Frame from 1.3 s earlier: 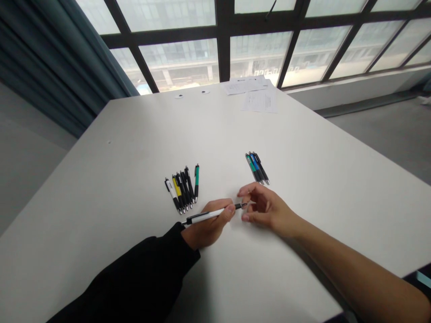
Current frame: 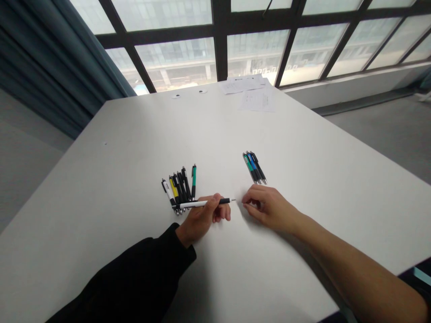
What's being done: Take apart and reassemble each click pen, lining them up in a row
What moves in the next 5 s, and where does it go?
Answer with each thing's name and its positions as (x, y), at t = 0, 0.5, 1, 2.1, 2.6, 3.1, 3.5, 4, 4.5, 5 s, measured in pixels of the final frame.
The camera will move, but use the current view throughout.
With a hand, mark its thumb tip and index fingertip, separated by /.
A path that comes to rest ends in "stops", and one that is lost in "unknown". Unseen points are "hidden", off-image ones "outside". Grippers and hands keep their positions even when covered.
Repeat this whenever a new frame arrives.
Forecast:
white click pen with black grip: (202, 204) (206, 206) (195, 195) (199, 197) (189, 192) (200, 206) (226, 200) (235, 185) (241, 209) (245, 212)
thin ink refill: (233, 199) (234, 198) (234, 196) (237, 200) (246, 211) (242, 207) stops
left hand: (219, 193)/(221, 220) (225, 198)/(228, 223) (215, 189)/(222, 195) (218, 190)/(227, 198) (204, 182)/(210, 188) (216, 194)/(219, 203) (229, 205)/(223, 197) (218, 192)/(217, 186) (227, 211)/(222, 213) (229, 214)/(215, 221)
right hand: (248, 205)/(244, 208) (242, 208)/(239, 207) (254, 198)/(256, 202) (248, 205)/(248, 204) (260, 207)/(258, 209) (245, 209)/(245, 205) (247, 202)/(249, 197) (258, 186)/(259, 182) (258, 207)/(271, 214) (261, 205)/(275, 207)

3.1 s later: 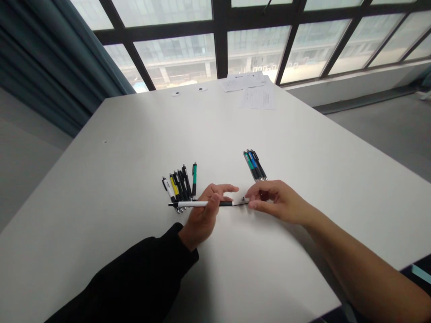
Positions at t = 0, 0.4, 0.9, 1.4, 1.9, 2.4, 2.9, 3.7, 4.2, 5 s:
white click pen with black grip: (201, 204) (228, 198) (237, 183) (242, 207) (246, 210) (244, 214) (235, 239) (231, 236) (233, 239) (234, 239)
thin ink refill: (240, 205) (240, 205) (240, 205) (240, 205) (240, 205) (240, 205) (240, 205) (254, 178) (266, 194) (259, 197)
left hand: (218, 192)/(221, 201) (231, 203)/(225, 195) (220, 190)/(219, 184) (229, 209)/(224, 211) (230, 212)/(217, 219) (214, 190)/(211, 206) (248, 236)/(249, 237) (240, 238)/(243, 235) (243, 242)/(246, 240) (245, 241)/(248, 239)
right hand: (246, 207)/(247, 203) (249, 200)/(251, 195) (260, 184)/(261, 180) (259, 206)/(273, 212) (263, 203)/(276, 205) (267, 210)/(271, 210) (253, 218)/(254, 211) (280, 203)/(269, 189) (281, 174)/(276, 178) (271, 178)/(267, 183)

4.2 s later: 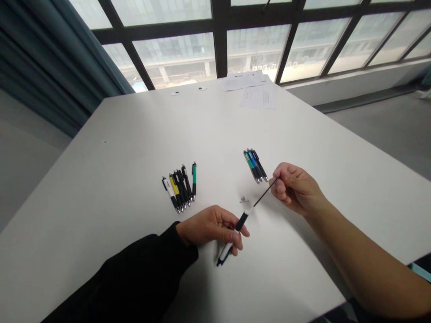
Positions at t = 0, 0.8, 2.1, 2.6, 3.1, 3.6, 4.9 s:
small metal spring: (244, 202) (244, 202) (244, 202) (244, 202) (250, 203) (255, 203) hidden
left hand: (243, 241)/(246, 239) (245, 239)/(248, 237) (250, 239)/(251, 231) stops
right hand: (281, 173)/(276, 177) (271, 176)/(266, 181) (248, 209)/(264, 219) (248, 207)/(248, 202) (257, 194)/(272, 205) (252, 199)/(269, 207) (250, 204)/(236, 203)

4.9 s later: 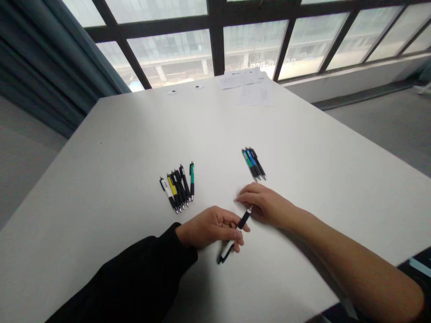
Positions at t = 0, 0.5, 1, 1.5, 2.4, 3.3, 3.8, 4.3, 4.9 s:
white click pen with black grip: (234, 236) (233, 237) (234, 238) (234, 236) (230, 211) (247, 217) (234, 202) (240, 171) (247, 166)
left hand: (246, 240)/(250, 235) (245, 239)/(249, 234) (244, 241)/(249, 237) (244, 239)/(246, 238) (233, 216)/(233, 215) (256, 233)/(255, 216) (245, 211)/(238, 204) (236, 194)/(234, 197) (203, 186)/(197, 183)
right hand: (249, 204)/(235, 203) (254, 211)/(248, 202) (251, 217)/(250, 213) (248, 206)/(261, 218) (247, 226)/(236, 215) (242, 180)/(243, 208) (241, 187)/(253, 200) (249, 187)/(254, 193) (253, 183)/(260, 191)

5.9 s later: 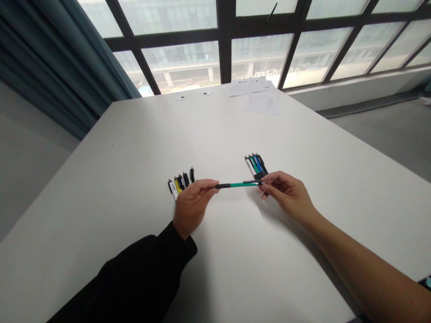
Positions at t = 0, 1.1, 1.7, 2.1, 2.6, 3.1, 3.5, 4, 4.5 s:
green click pen with black grip: (238, 185) (247, 221) (220, 221) (220, 209) (220, 209) (219, 207) (215, 203) stops
left hand: (217, 189)/(216, 184) (257, 232)/(250, 225) (241, 212)/(237, 232) (238, 199)/(236, 230) (237, 199)/(237, 227) (234, 196)/(233, 225) (231, 192)/(236, 220) (229, 191)/(232, 217) (229, 191)/(234, 217)
right hand: (261, 186)/(263, 184) (255, 203)/(249, 212) (246, 212)/(256, 227) (247, 213)/(248, 217) (247, 214)/(249, 201) (252, 208)/(253, 212) (256, 208)/(258, 213) (260, 209)/(257, 205) (252, 206)/(247, 199)

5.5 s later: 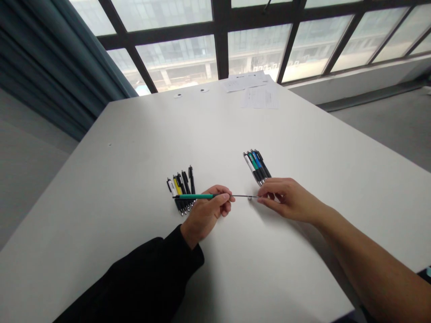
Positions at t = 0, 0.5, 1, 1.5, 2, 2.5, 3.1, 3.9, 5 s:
green click pen with black grip: (201, 196) (198, 195) (199, 194) (199, 196) (206, 198) (220, 205) (246, 202) (253, 209) (242, 221)
thin ink refill: (244, 196) (240, 196) (241, 195) (255, 197) (249, 202) hidden hidden (251, 201) (253, 206)
left hand: (230, 196)/(230, 195) (225, 196)/(223, 195) (227, 196)/(226, 195) (223, 192)/(224, 193) (232, 198)/(235, 196) (227, 189)/(249, 207) (239, 208)/(236, 202) (211, 185)/(199, 203) (242, 227)/(247, 218)
right hand: (259, 199)/(259, 203) (259, 205)/(257, 206) (253, 202)/(254, 197) (265, 193)/(267, 196) (260, 200)/(261, 199) (250, 213)/(243, 204) (266, 201)/(265, 198) (275, 209)/(274, 202) (262, 204)/(261, 210)

